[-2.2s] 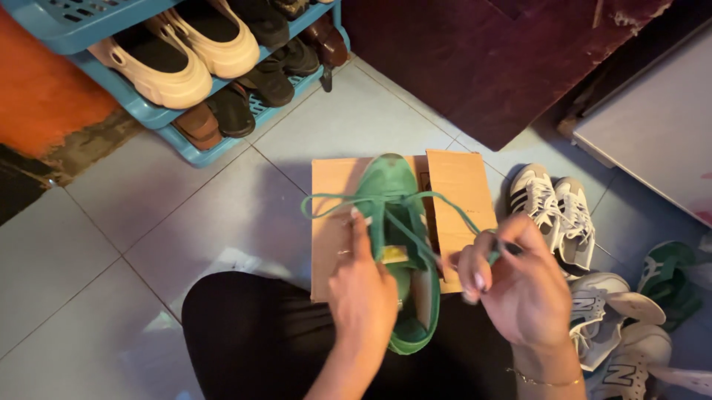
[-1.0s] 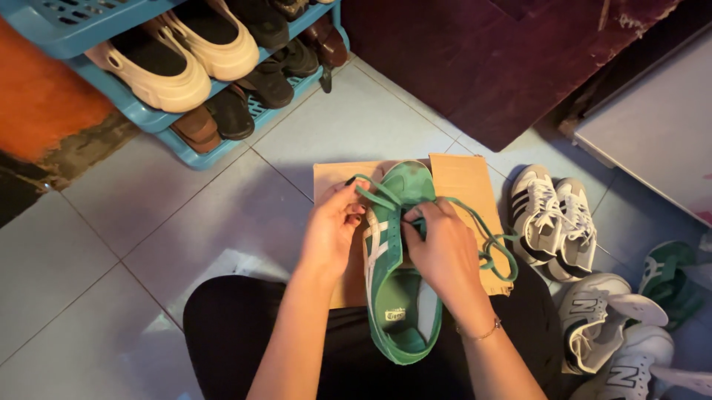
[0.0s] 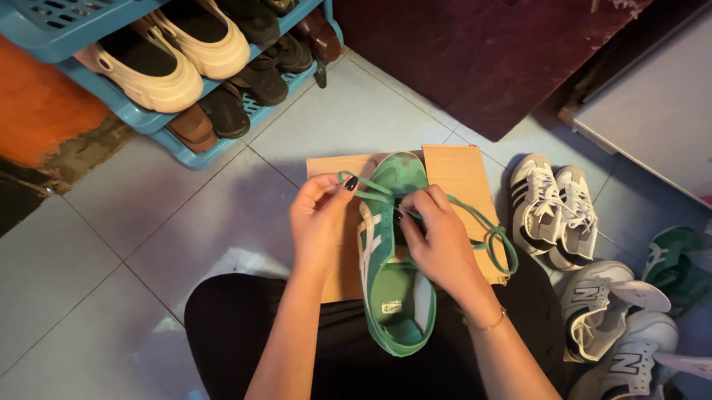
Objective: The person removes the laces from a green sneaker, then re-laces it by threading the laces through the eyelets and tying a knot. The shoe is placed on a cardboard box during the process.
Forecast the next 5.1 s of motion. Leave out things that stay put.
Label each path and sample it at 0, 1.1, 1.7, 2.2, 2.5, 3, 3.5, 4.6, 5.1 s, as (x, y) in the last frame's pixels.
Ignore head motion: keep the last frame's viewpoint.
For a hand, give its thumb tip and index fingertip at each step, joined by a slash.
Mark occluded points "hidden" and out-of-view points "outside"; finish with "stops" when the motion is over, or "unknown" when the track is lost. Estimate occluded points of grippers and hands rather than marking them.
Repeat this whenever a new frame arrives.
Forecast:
green shoelace: (389, 197) (392, 201) (395, 199) (401, 204) (402, 206) (390, 202) (391, 200) (381, 189) (386, 193)
left hand: (350, 185)/(345, 180) (334, 186)/(334, 172) (339, 199)/(335, 180) (339, 202)/(341, 179) (353, 211)/(349, 208) (344, 190)/(354, 187) (340, 185)/(352, 174) (379, 198)/(353, 159) (393, 262)/(345, 169)
right hand: (402, 220)/(406, 209) (400, 221)/(402, 212) (406, 224)/(409, 219) (427, 209)/(433, 203) (433, 209)/(436, 204) (395, 222)/(401, 215) (405, 221)/(411, 213) (398, 211)/(398, 201) (409, 229)/(406, 221)

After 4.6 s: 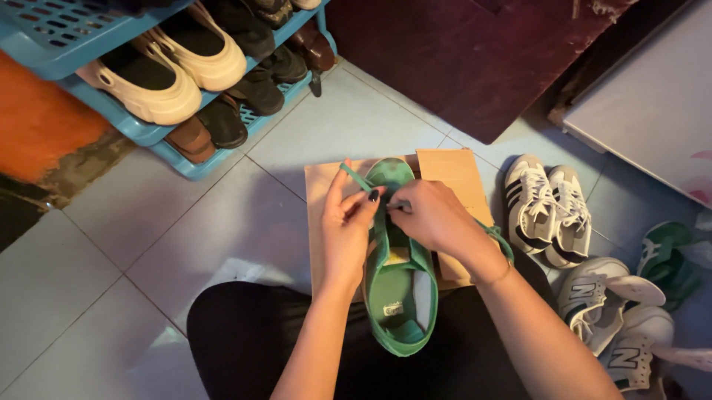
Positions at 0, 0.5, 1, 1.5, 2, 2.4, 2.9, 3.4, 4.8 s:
green shoelace: (376, 194) (381, 198) (404, 205) (410, 222) (411, 251) (406, 256) (415, 232) (422, 213) (414, 214)
left hand: (374, 203)/(348, 166) (390, 265)/(340, 176) (387, 241)/(353, 191) (384, 237)/(360, 201) (377, 236)/(370, 197) (388, 244)/(371, 195) (397, 233)/(380, 192) (390, 223)/(392, 195) (409, 223)/(404, 191)
right hand: (393, 215)/(393, 205) (404, 233)/(401, 225) (426, 243)/(408, 223) (459, 286)/(442, 276) (450, 320)/(437, 334) (452, 310)/(437, 335) (440, 296)/(434, 302) (454, 140)/(433, 161) (437, 228)/(421, 199)

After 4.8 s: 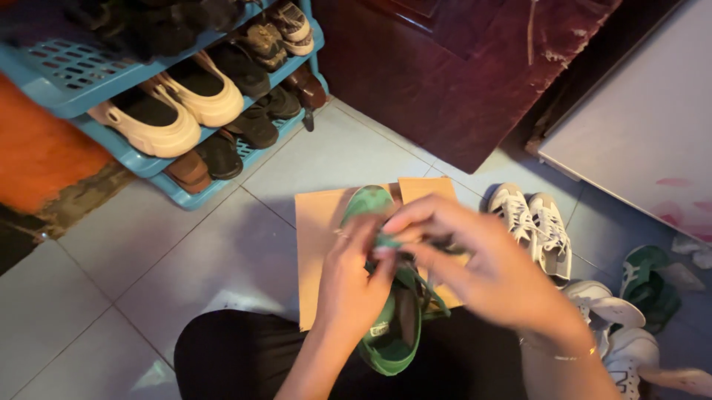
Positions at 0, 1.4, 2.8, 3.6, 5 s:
green shoelace: (392, 242) (422, 226) (398, 234) (398, 230) (406, 230)
left hand: (389, 251)/(384, 222) (395, 255)/(386, 236) (390, 244)/(387, 239) (387, 246)/(385, 243) (382, 260)/(361, 247)
right hand: (410, 254)/(395, 229) (483, 214)/(480, 201) (420, 235)/(410, 227) (413, 253)/(413, 233) (410, 269)/(416, 250)

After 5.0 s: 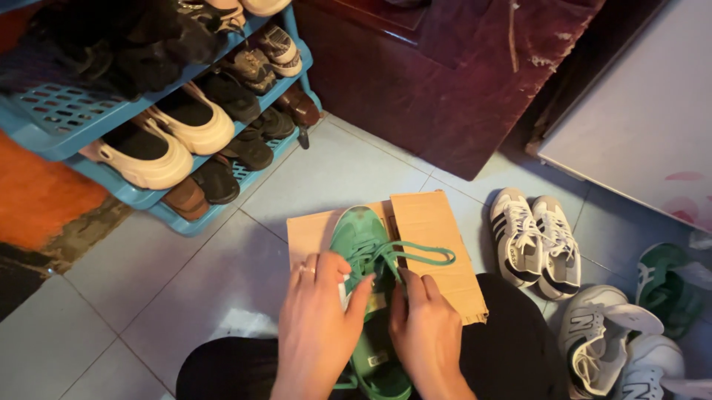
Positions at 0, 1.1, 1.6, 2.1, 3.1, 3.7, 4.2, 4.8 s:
green shoelace: (389, 251) (361, 264) (383, 255) (373, 262) (345, 273) (386, 292) (361, 261) (342, 276)
left hand: (367, 284)/(345, 272) (324, 321)/(315, 286) (377, 269)/(372, 257) (361, 286)/(359, 282) (327, 349)/(324, 376) (336, 287)/(330, 273) (315, 307)/(310, 308) (290, 259)/(314, 238)
right hand: (399, 289)/(404, 269) (398, 285)/(404, 268) (396, 289)/(405, 247) (394, 290)/(405, 269) (401, 285)/(410, 270) (455, 274)/(441, 264) (455, 262)/(440, 247) (337, 345)/(333, 307)

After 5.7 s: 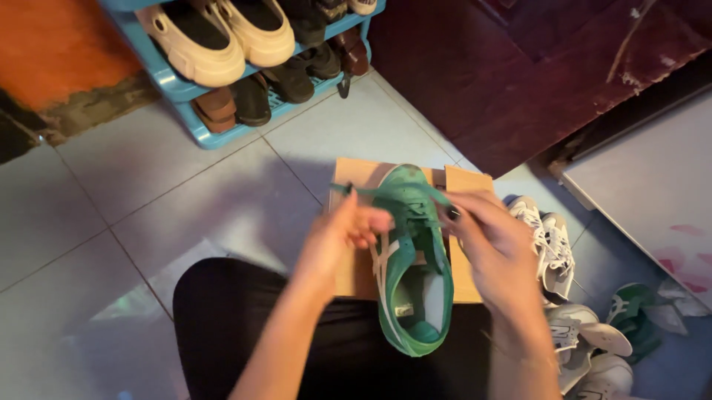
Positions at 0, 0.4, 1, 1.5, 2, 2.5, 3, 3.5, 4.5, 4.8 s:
green shoelace: (406, 198) (377, 204) (391, 214) (395, 222) (400, 221) (399, 221) (431, 235) (405, 220) (436, 242) (441, 243)
left hand: (352, 196)/(385, 216) (385, 208)/(399, 203) (386, 216)/(387, 202) (384, 224)/(395, 207) (396, 225)/(399, 210) (409, 280)/(388, 228) (386, 254)/(373, 221) (392, 256)/(378, 220) (394, 261)/(369, 215) (391, 261)/(377, 216)
right hand: (455, 213)/(439, 197) (408, 226)/(415, 194) (410, 241)/(411, 231) (402, 247)/(405, 231) (402, 244)/(405, 230) (410, 245)/(413, 239) (563, 309)/(560, 303) (430, 252)/(434, 234) (488, 311)/(498, 305) (531, 310)/(542, 305)

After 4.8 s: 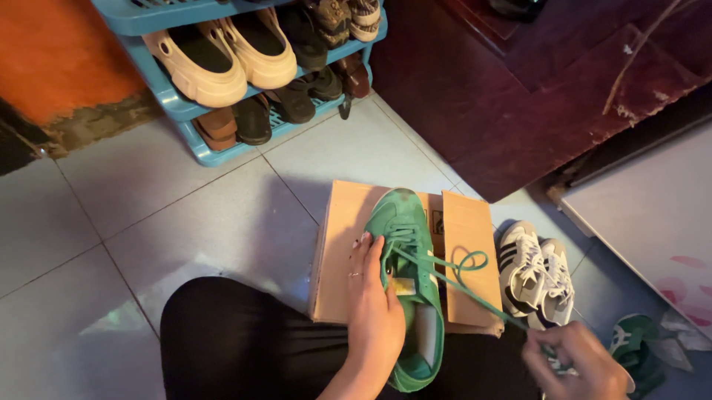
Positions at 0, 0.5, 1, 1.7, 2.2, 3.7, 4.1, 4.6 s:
green sneaker with white stripes: (407, 288) (411, 292) (428, 296) (431, 293) (416, 283) (421, 264) (423, 266) (418, 259)
green shoelace: (439, 267) (447, 270) (488, 278) (454, 262) (415, 271) (442, 274) (425, 271) (425, 253)
left hand: (389, 286)/(376, 239) (385, 285)/(378, 241) (442, 286)/(447, 252) (411, 323)/(422, 308) (404, 398)/(404, 380) (405, 297)/(403, 276) (405, 283)/(399, 268) (394, 305)/(396, 274)
right hand: (529, 339)/(541, 335) (530, 332)/(538, 328) (543, 316)/(535, 312) (486, 276)/(494, 272) (419, 340)/(420, 290) (544, 332)/(536, 330) (405, 338)/(405, 328) (362, 309)/(364, 290)

